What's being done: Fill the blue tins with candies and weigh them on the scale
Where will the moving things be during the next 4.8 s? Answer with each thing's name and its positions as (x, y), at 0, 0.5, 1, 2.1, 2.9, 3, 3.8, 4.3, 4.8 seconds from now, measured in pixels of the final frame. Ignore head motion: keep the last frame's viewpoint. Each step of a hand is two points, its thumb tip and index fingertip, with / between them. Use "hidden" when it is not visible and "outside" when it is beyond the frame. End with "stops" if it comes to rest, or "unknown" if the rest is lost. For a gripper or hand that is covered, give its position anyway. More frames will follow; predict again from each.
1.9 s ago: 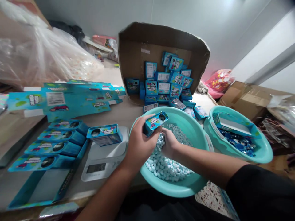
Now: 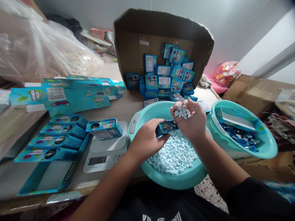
blue candy tin: (167, 128) (166, 127) (164, 126) (158, 122) (155, 118) (156, 119) (157, 120) (157, 119) (161, 126)
left hand: (169, 134)/(168, 122) (168, 133)/(168, 121) (167, 131)/(166, 120) (163, 126)/(156, 113) (162, 123)/(155, 112) (163, 124)/(156, 113) (164, 125)/(158, 114) (163, 125)/(157, 113) (165, 131)/(156, 115)
right hand: (188, 98)/(187, 108) (189, 96)/(187, 107) (191, 95)/(189, 104) (182, 101)/(183, 104) (176, 100)/(174, 109) (175, 101)/(173, 110) (168, 107)/(168, 114) (172, 105)/(164, 109) (191, 94)/(176, 101)

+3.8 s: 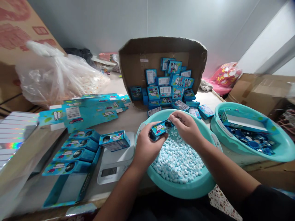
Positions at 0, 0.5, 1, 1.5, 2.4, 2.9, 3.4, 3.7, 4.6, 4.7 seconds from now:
blue candy tin: (161, 129) (161, 128) (166, 134) (162, 129) (112, 142) stops
blue candy tin: (114, 141) (114, 141) (114, 141) (114, 141) (28, 195) (158, 117) (182, 116) (180, 117) (180, 121) (180, 121)
left hand: (168, 133)/(162, 123) (167, 133)/(160, 122) (168, 139)/(160, 125) (167, 138)/(156, 120) (41, 202)/outside (158, 119)/(148, 108) (167, 105)/(174, 107) (167, 109)/(172, 109) (184, 122)/(177, 109) (183, 123)/(176, 109)
right hand: (170, 116)/(171, 122) (173, 114)/(166, 118) (189, 102)/(177, 109) (163, 133)/(161, 119) (111, 147)/(119, 139) (164, 131)/(164, 113) (190, 121)/(181, 115) (193, 116)/(176, 114) (180, 128)/(184, 119) (180, 128)/(183, 119)

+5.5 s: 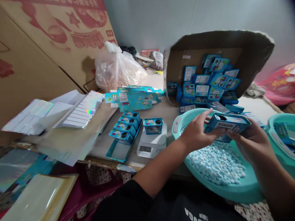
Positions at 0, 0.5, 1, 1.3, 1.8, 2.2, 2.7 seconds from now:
blue candy tin: (153, 126) (156, 123) (78, 140) (173, 112) (229, 115) (223, 113) (241, 119)
blue candy tin: (227, 126) (227, 114) (153, 125) stops
left hand: (227, 133)/(215, 110) (160, 129)/(161, 120) (103, 141)/(60, 122) (185, 115)/(168, 96) (206, 104)/(220, 108) (212, 112)/(221, 108) (221, 116)/(214, 108)
right hand: (223, 132)/(230, 119) (225, 120)/(242, 108) (154, 126)/(162, 121) (191, 103)/(177, 106) (233, 123)/(232, 114) (241, 120)/(225, 118) (242, 122)/(246, 113)

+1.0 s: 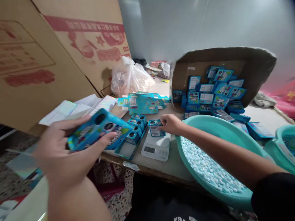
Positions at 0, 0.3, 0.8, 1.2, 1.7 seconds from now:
blue candy tin: (99, 131) (174, 115) (229, 122) (224, 120) (240, 125)
left hand: (117, 132)/(94, 115) (183, 117)/(169, 101) (207, 111)/(219, 114) (213, 119)/(222, 115) (221, 122)/(215, 115)
right hand: (158, 128)/(165, 124) (190, 108)/(179, 111) (232, 129)/(229, 120) (238, 126)/(223, 124) (240, 128)/(243, 120)

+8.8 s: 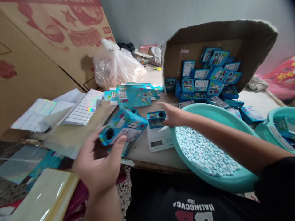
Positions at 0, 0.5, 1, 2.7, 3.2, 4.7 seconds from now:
blue candy tin: (123, 128) (203, 108) (232, 122) hidden (238, 120) (236, 122)
left hand: (124, 135)/(109, 128) (153, 134)/(146, 129) (151, 131)/(149, 135) unknown
right hand: (162, 124)/(156, 107) (203, 117)/(204, 101) (246, 126)/(235, 117) unknown

